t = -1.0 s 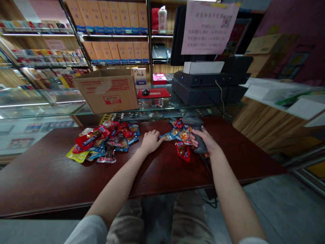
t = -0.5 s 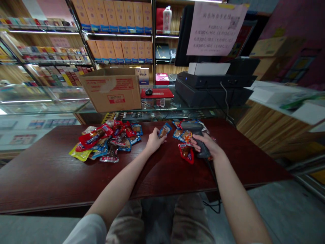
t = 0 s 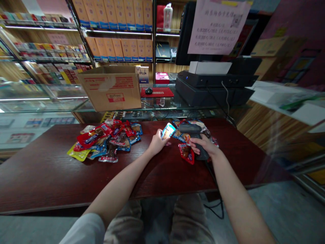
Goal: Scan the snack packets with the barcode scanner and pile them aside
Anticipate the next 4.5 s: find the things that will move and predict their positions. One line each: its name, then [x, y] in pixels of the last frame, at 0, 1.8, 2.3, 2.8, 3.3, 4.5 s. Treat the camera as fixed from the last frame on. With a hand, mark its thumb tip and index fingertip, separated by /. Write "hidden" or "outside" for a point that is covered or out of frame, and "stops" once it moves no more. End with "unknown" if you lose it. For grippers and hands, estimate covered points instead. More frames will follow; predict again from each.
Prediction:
gray handheld barcode scanner: [196, 139] [204, 135] [190, 139] [188, 135] [191, 135] [200, 133]
blue snack packet: [168, 131] [139, 132] [139, 132] [139, 132] hidden hidden
red snack packet: [186, 153] hidden [157, 128] [160, 129] hidden [133, 129]
orange and white snack packet: [186, 138] [186, 138] [186, 138] [186, 138] [186, 138] [166, 132]
right hand: [189, 139]/[192, 141] [199, 131]/[197, 131] [181, 130]/[179, 131] [182, 131]/[180, 130] [185, 129]/[184, 130] [194, 126]/[193, 127]

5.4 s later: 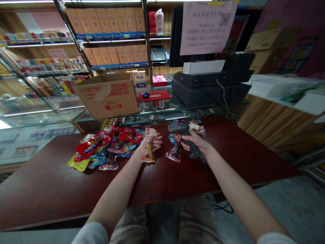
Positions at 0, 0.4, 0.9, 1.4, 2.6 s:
gray handheld barcode scanner: [188, 139] [187, 139] [195, 136] [194, 138] [197, 135]
orange and white snack packet: [149, 146] [151, 145] [138, 133] [136, 133] [134, 138]
silver and brown snack packet: [174, 150] [174, 150] [174, 150] [174, 150] [164, 133]
left hand: [157, 137]/[157, 135] [160, 139]/[160, 136] [133, 125]/[134, 126] [131, 133]/[129, 128] [161, 137]/[157, 133]
right hand: [182, 138]/[179, 137] [181, 139]/[178, 139] [187, 130]/[185, 133] [187, 131]/[184, 133] [189, 128]/[188, 130]

